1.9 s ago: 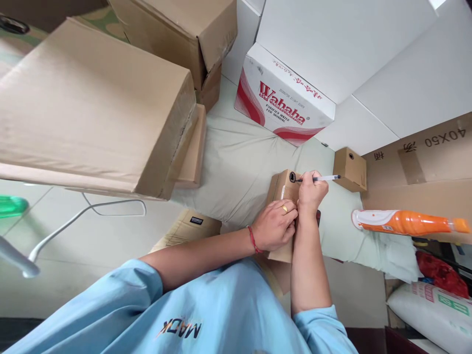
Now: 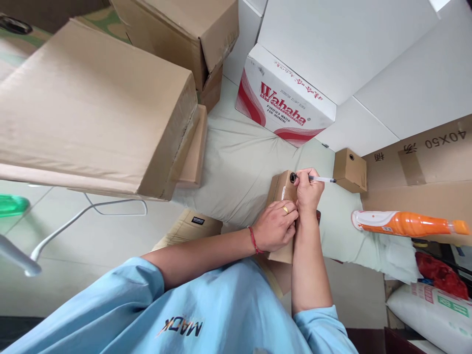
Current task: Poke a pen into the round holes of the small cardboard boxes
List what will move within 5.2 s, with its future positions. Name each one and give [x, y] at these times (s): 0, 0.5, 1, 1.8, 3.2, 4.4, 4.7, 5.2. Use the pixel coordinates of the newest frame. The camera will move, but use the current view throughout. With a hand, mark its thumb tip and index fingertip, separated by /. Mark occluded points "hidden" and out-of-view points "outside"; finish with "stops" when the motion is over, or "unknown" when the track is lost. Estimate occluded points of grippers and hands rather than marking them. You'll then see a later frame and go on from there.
black and white pen: [316, 178] [335, 218] hidden hidden [285, 223] stops
small taped cardboard box: [282, 212] [287, 216] [289, 217] [297, 223] [280, 208] [225, 159] stops
black smartphone: [319, 217] [319, 217] [315, 226] [312, 230] [334, 234] [320, 228] [319, 228] [318, 233]
left hand: [292, 223]/[295, 224] [289, 221]/[292, 222] [289, 220]/[293, 221] [293, 270]/[296, 254] [257, 249]/[268, 245] [240, 195]/[243, 200] [242, 199]/[245, 203] [261, 207]/[260, 197]
right hand: [301, 174]/[298, 176] [333, 206]/[333, 202] [298, 226]/[312, 213] [297, 236]/[314, 235] [313, 233]/[332, 230] [304, 232]/[319, 230] [305, 232]/[320, 231] [318, 233]/[333, 232]

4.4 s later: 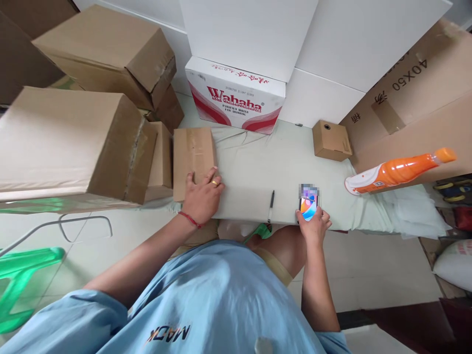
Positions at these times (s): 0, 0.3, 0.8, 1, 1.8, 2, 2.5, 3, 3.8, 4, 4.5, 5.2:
black and white pen: [271, 206] [271, 206] [271, 206] [271, 206] [271, 206] [271, 206] [271, 206] [271, 206] [300, 181] [290, 176] [307, 182] [302, 182]
small flat printed cardboard box: [331, 141] [331, 141] [331, 141] [331, 141] [331, 140] [325, 141] [271, 157] [255, 170] [256, 168] [257, 168] [269, 174] [264, 170]
left hand: [217, 190]/[223, 195] [220, 194]/[226, 197] [244, 197]/[244, 189] [244, 198]/[244, 191] [243, 198]/[244, 190] [243, 199]/[245, 191] [238, 197]/[241, 188] [236, 199]/[239, 187] [238, 197]/[238, 183] [238, 198]/[238, 180] [241, 197]/[242, 178] [249, 200]/[239, 179]
right hand: [298, 211]/[315, 207] [299, 211]/[315, 207] [310, 208]/[328, 204] [323, 189]/[332, 184] [316, 132]/[323, 128] [312, 137]/[317, 130] [273, 176]/[258, 166] [288, 178]/[292, 169] [293, 181]/[295, 175] [285, 176]/[287, 168] [303, 173]/[296, 175] [296, 176]/[293, 175]

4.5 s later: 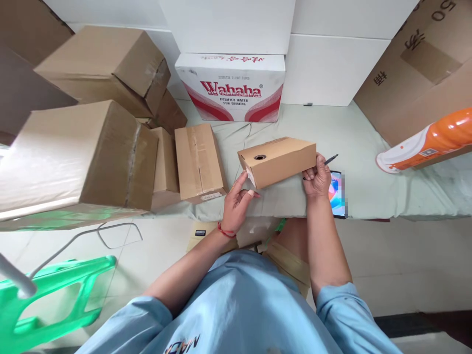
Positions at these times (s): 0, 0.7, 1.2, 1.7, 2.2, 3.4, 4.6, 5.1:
black and white pen: [325, 163] [319, 164] [318, 165] [315, 163] [320, 165] [309, 175] [306, 208] [314, 215]
small flat printed cardboard box: [278, 161] [272, 157] [273, 157] [283, 149] [267, 151] [256, 154] [260, 201] [280, 201]
left hand: [251, 191]/[249, 171] [258, 193]/[244, 171] [249, 188]/[241, 171] [257, 202]/[250, 174] [252, 199]/[243, 178] [247, 201]/[233, 181] [236, 211]/[231, 215] [239, 234]/[242, 202]
right hand: [319, 153]/[312, 158] [311, 158]/[307, 159] [309, 157]/[304, 161] [308, 155]/[305, 160] [315, 155]/[304, 161] [303, 173]/[289, 168] [289, 199]/[287, 196] [315, 216]/[316, 204]

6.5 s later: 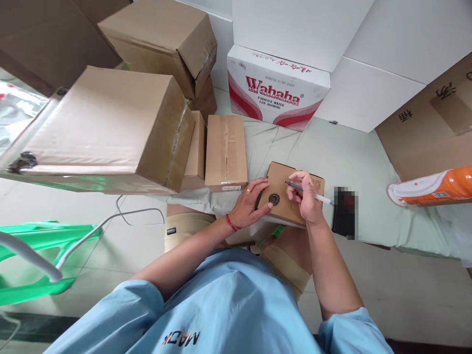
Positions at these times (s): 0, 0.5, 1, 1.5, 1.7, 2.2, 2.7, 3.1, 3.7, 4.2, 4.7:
black and white pen: [310, 193] [298, 198] [297, 194] [294, 194] [293, 194] [293, 195] [294, 194] [296, 192] [298, 189] [299, 189] [295, 193]
right hand: [304, 176]/[291, 183] [280, 193]/[279, 190] [279, 198]/[278, 201] [277, 196]/[276, 199] [276, 196]/[276, 200] [276, 199]/[277, 204] [280, 199]/[281, 205] [283, 196]/[283, 203] [285, 191]/[283, 198] [285, 190]/[283, 197] [276, 193]/[275, 198]

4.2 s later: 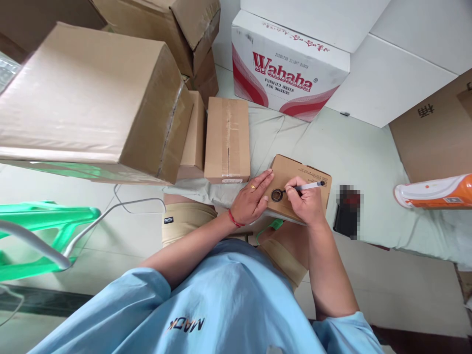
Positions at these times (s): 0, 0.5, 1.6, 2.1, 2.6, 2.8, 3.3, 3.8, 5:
black and white pen: [304, 187] [299, 191] [303, 187] [303, 188] [335, 226] [349, 244] [332, 212] hidden hidden
black smartphone: [347, 211] [347, 211] [347, 211] [347, 211] [347, 211] [347, 211] [347, 211] [350, 210] [293, 216]
left hand: [267, 197]/[275, 174] [266, 197]/[275, 174] [267, 197]/[275, 174] [267, 197]/[275, 174] [267, 197]/[276, 175] [267, 198]/[276, 174] [279, 217]/[276, 175] [282, 214]/[276, 177] [282, 212]/[277, 177]

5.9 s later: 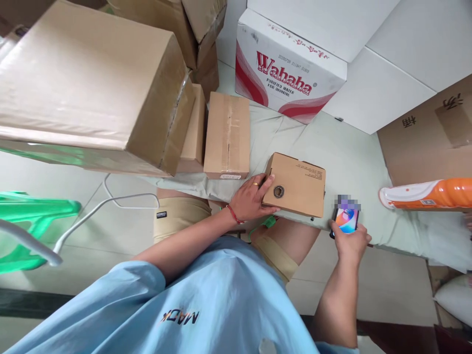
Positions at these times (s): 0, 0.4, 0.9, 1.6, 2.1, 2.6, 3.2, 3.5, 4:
small taped cardboard box: [227, 135] [227, 135] [227, 135] [227, 135] [227, 135] [227, 135] [271, 183] [287, 194] [274, 193]
small flat printed cardboard box: [294, 185] [298, 185] [293, 194] [371, 163] [378, 156] stops
left hand: [278, 212]/[274, 175] [277, 211]/[273, 176] [265, 200]/[267, 174] [267, 203]/[272, 189] [260, 205]/[264, 197] [214, 187]/[200, 168] [237, 253]/[251, 223] [251, 247]/[269, 231] [243, 230]/[245, 224]
right hand: [330, 221]/[354, 222] [332, 209]/[328, 204] [321, 206]/[319, 211] [387, 175]/[382, 174] [335, 171]/[337, 174] [261, 157]/[257, 153] [289, 225]/[284, 217] [294, 230]/[284, 222] [284, 233]/[285, 236]

